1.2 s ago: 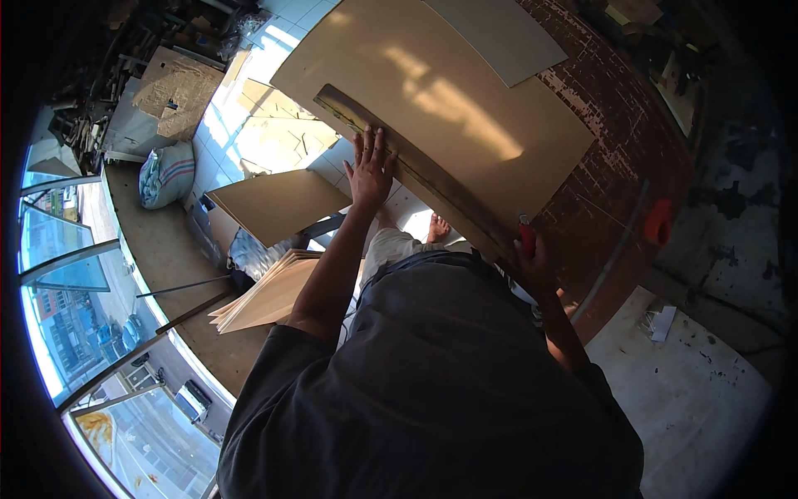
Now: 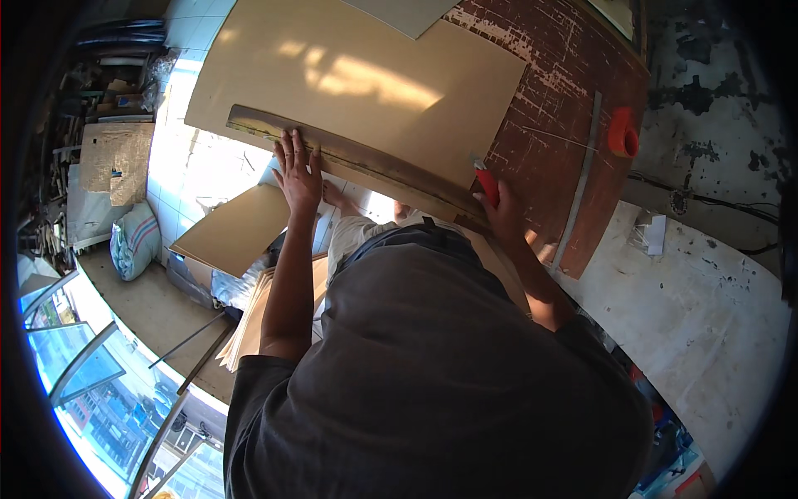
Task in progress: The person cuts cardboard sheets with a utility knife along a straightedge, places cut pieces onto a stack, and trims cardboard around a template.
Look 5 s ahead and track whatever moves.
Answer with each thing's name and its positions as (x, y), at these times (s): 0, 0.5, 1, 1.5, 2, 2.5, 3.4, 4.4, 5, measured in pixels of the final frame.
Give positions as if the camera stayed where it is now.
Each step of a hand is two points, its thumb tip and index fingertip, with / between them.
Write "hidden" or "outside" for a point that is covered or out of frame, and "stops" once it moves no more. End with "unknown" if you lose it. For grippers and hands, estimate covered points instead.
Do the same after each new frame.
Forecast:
red utility knife: (486, 182) (486, 180) (491, 176) (492, 172) (492, 175) (487, 177) (498, 167) (396, 118) (341, 124)
long metal straightedge: (368, 162) (368, 162) (371, 158) (367, 158) (367, 158) (374, 161) (372, 146) (360, 156) (360, 156)
right hand: (476, 192)/(496, 190) (476, 193)/(494, 187) (480, 193)/(498, 187) (481, 193)/(501, 188) (482, 193)/(501, 188) (478, 192)/(497, 189) (487, 186)/(497, 163) (388, 109)/(382, 110) (336, 131)/(352, 125)

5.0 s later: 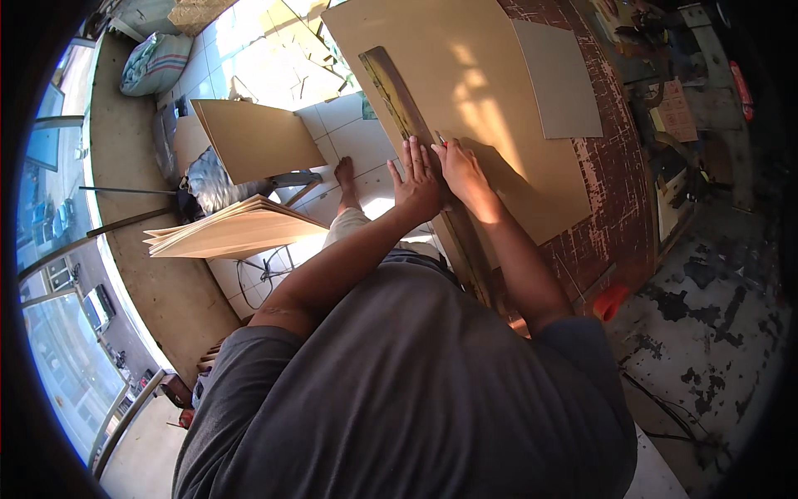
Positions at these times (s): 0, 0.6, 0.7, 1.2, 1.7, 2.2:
red utility knife: (443, 143) (434, 134) (433, 133) (451, 172) (479, 235) (495, 292)
right hand: (437, 146)/(447, 150) (425, 135)/(435, 140) (425, 135)/(436, 140) (442, 175)/(454, 177) (472, 241)/(482, 244) (494, 299)/(503, 298)

